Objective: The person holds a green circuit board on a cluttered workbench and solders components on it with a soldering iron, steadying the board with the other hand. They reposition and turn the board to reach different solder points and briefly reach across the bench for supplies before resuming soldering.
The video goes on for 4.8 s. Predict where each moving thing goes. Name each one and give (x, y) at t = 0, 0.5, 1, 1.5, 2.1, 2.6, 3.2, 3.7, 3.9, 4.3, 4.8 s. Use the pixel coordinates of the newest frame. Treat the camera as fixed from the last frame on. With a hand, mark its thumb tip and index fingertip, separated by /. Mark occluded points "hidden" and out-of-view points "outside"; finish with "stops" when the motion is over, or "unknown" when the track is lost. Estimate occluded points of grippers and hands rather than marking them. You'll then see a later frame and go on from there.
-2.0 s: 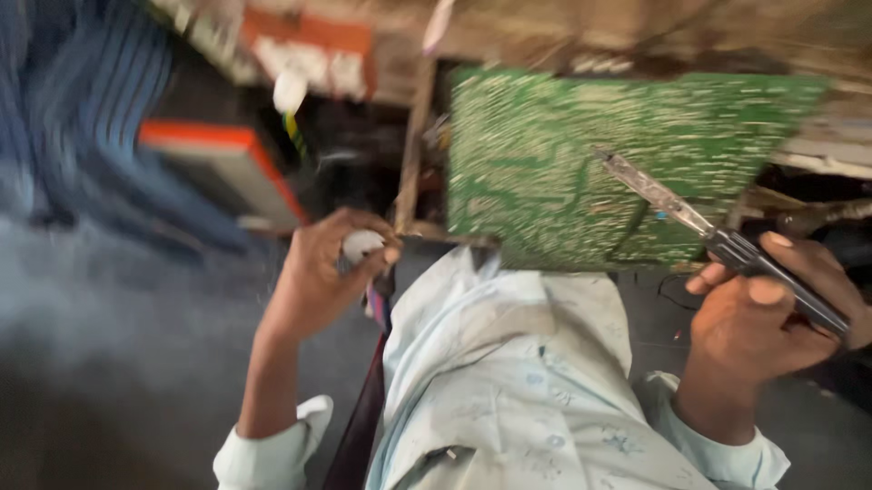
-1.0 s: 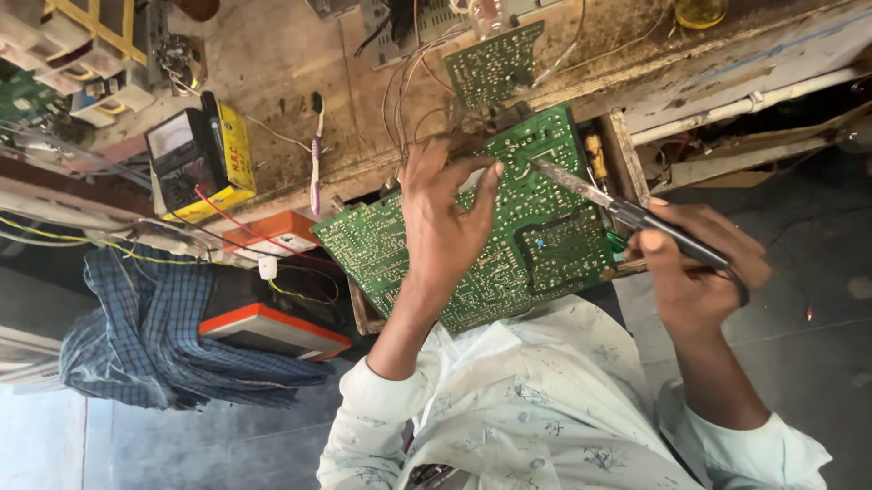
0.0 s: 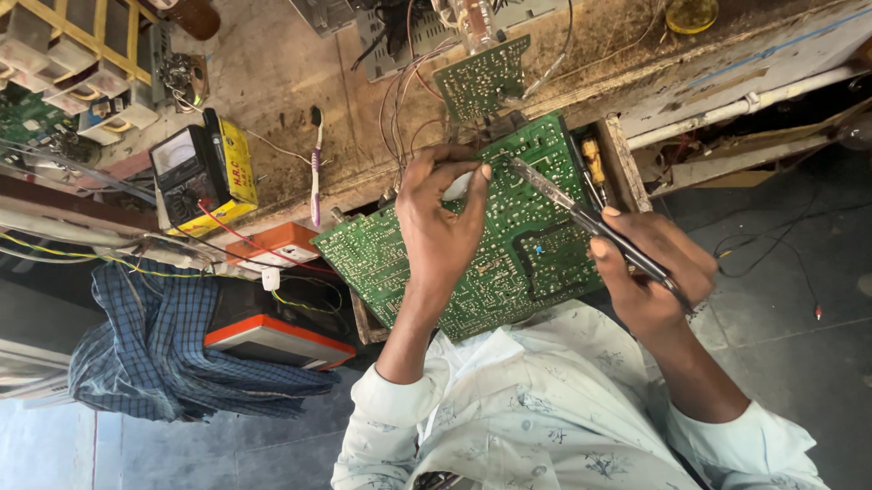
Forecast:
black-handled soldering iron: (591, 222) (591, 221) (588, 228) (588, 221) (581, 226) (579, 224) (573, 225) (565, 228) (583, 211) (596, 204) (597, 202)
left hand: (481, 170)/(477, 165) (485, 170)/(479, 162) (486, 172)/(479, 165) (486, 171)/(479, 165) (486, 172)/(479, 166) (486, 172)/(480, 167) (489, 174)/(481, 167) (488, 173)/(479, 165) (492, 174)/(481, 167) (498, 180)/(484, 173) (499, 180)/(488, 173)
right hand: (597, 238)/(611, 211) (596, 239)/(611, 215) (589, 244)/(607, 221) (589, 238)/(608, 209) (574, 239)/(598, 213) (573, 235)/(597, 209) (563, 238)/(590, 214) (554, 246)/(574, 216) (575, 228)/(597, 199) (590, 215)/(615, 187) (591, 215)/(615, 188)

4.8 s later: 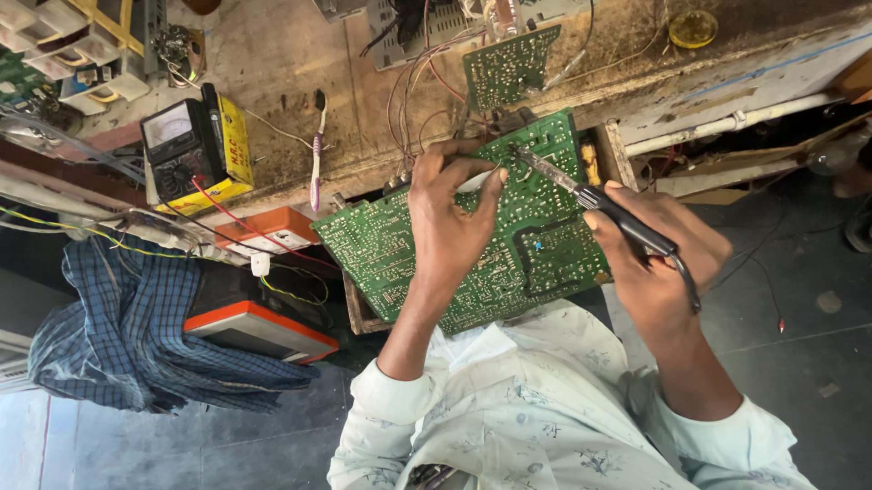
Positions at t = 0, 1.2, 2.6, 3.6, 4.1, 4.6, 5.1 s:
black-handled soldering iron: (595, 199) (603, 212) hidden outside outside outside (777, 42)
small silvery-white solder wire roll: (474, 181) (472, 185) (321, 346) (360, 227) (374, 222) (351, 236) (324, 253)
large green circuit board: (469, 227) (469, 227) (469, 227) (485, 211) stops
left hand: (500, 175)/(490, 168) (501, 179)/(490, 168) (333, 336)/(335, 333) (362, 227)/(364, 208) (358, 229)/(386, 204) (357, 229)/(381, 205) (319, 247)/(326, 239)
right hand: (589, 211)/(613, 186) (599, 225)/(624, 199) outside outside outside outside (813, 1)/(804, 33)

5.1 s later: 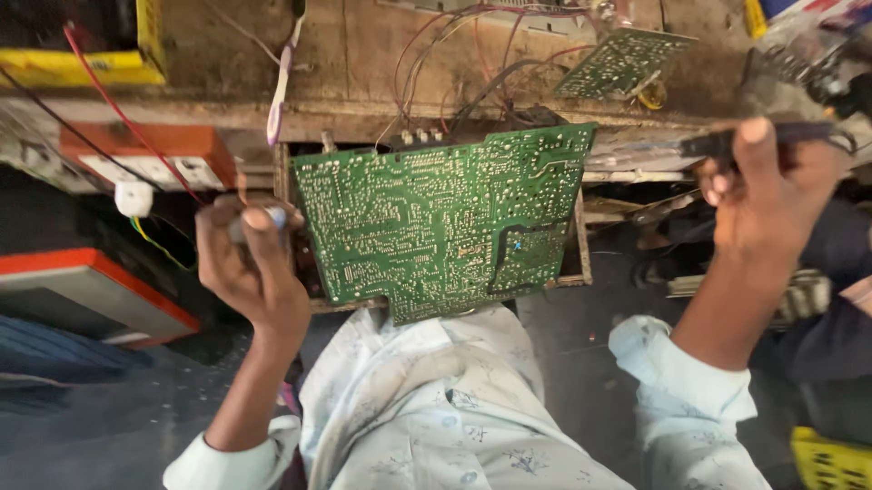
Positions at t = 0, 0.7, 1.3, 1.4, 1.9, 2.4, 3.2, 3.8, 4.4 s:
black-handled soldering iron: (715, 144) (653, 224) (617, 227) (616, 226) (616, 224) (598, 231) (614, 227) (624, 215) (626, 216)
small silvery-white solder wire roll: (259, 222) (413, 189) (527, 165) (525, 163) (524, 163) (520, 164) (512, 162) stops
left hand: (257, 213)/(262, 204) (558, 164)/(547, 159) (548, 152)/(540, 144) (547, 150)/(537, 142) (547, 151)/(536, 146) (540, 155)/(531, 152) (536, 153)/(525, 151) stops
right hand: (753, 125)/(729, 144) (659, 241)/(676, 230) (613, 239)/(635, 224) (612, 241)/(634, 221) (611, 235)/(633, 217) (594, 244)/(613, 228) (607, 238)/(631, 216) (615, 227)/(643, 203) (614, 229)/(645, 207)

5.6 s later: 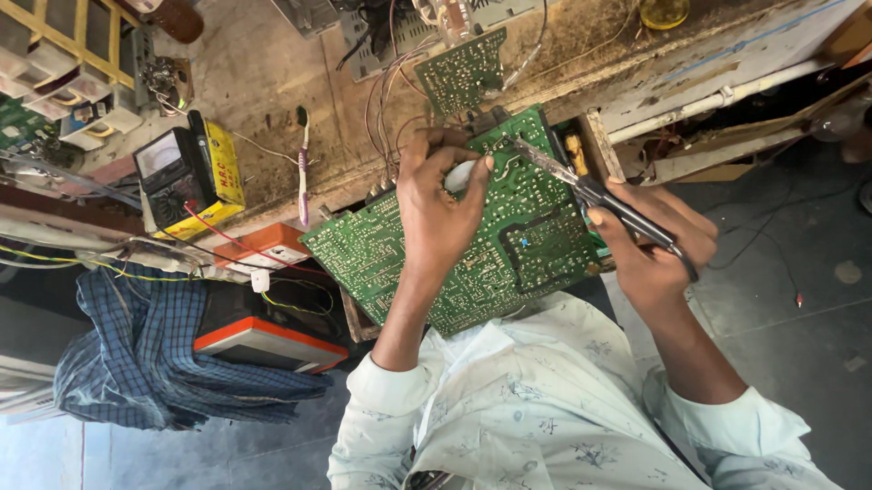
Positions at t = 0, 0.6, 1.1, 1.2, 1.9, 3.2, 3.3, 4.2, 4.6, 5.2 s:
small silvery-white solder wire roll: (459, 176) (456, 175) (456, 176) (457, 174) (457, 175) (470, 176) (469, 177) (461, 174) (463, 173) (493, 171)
left hand: (486, 162)/(474, 160) (482, 164)/(472, 161) (483, 160)/(473, 160) (483, 160)/(473, 160) (485, 165)/(474, 159) (491, 160)/(484, 157) (491, 162)/(482, 162) (482, 157)/(476, 155) (484, 157)/(477, 153) (519, 157)/(509, 156)
right hand: (592, 209)/(616, 177) (589, 210)/(612, 179) (591, 199)/(614, 167) (593, 198)/(617, 167) (589, 208)/(612, 178) (599, 219)/(621, 188) (593, 220)/(615, 188) (580, 217)/(603, 192) (581, 215)/(603, 188) (611, 210)/(632, 181)

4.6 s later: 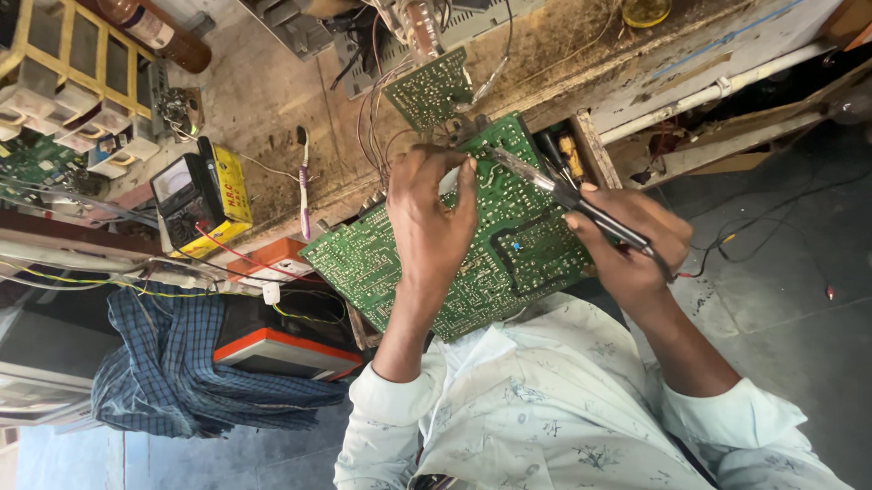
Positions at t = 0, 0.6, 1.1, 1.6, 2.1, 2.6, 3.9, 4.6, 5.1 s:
black-handled soldering iron: (570, 197) (593, 193) (746, 112) (704, 115) (728, 100) (755, 106) (690, 163) (570, 211) (566, 209)
small silvery-white solder wire roll: (448, 181) (476, 177) hidden hidden hidden hidden (471, 188) (451, 183) (448, 184)
left hand: (467, 164)/(461, 160) (500, 163)/(491, 162) (608, 25)/(600, 4) (600, 27)/(586, 12) (599, 13)/outside outside (496, 168)/(490, 163) (467, 162)/(463, 160) (463, 162)/(459, 162)
right hand: (569, 216)/(588, 188) (600, 209)/(618, 179) (735, 146)/(776, 117) (692, 121)/(719, 93) (714, 114)/(741, 86) (751, 126)/(779, 100) (696, 189)/(721, 154) (577, 230)/(591, 205) (571, 227)/(584, 202)

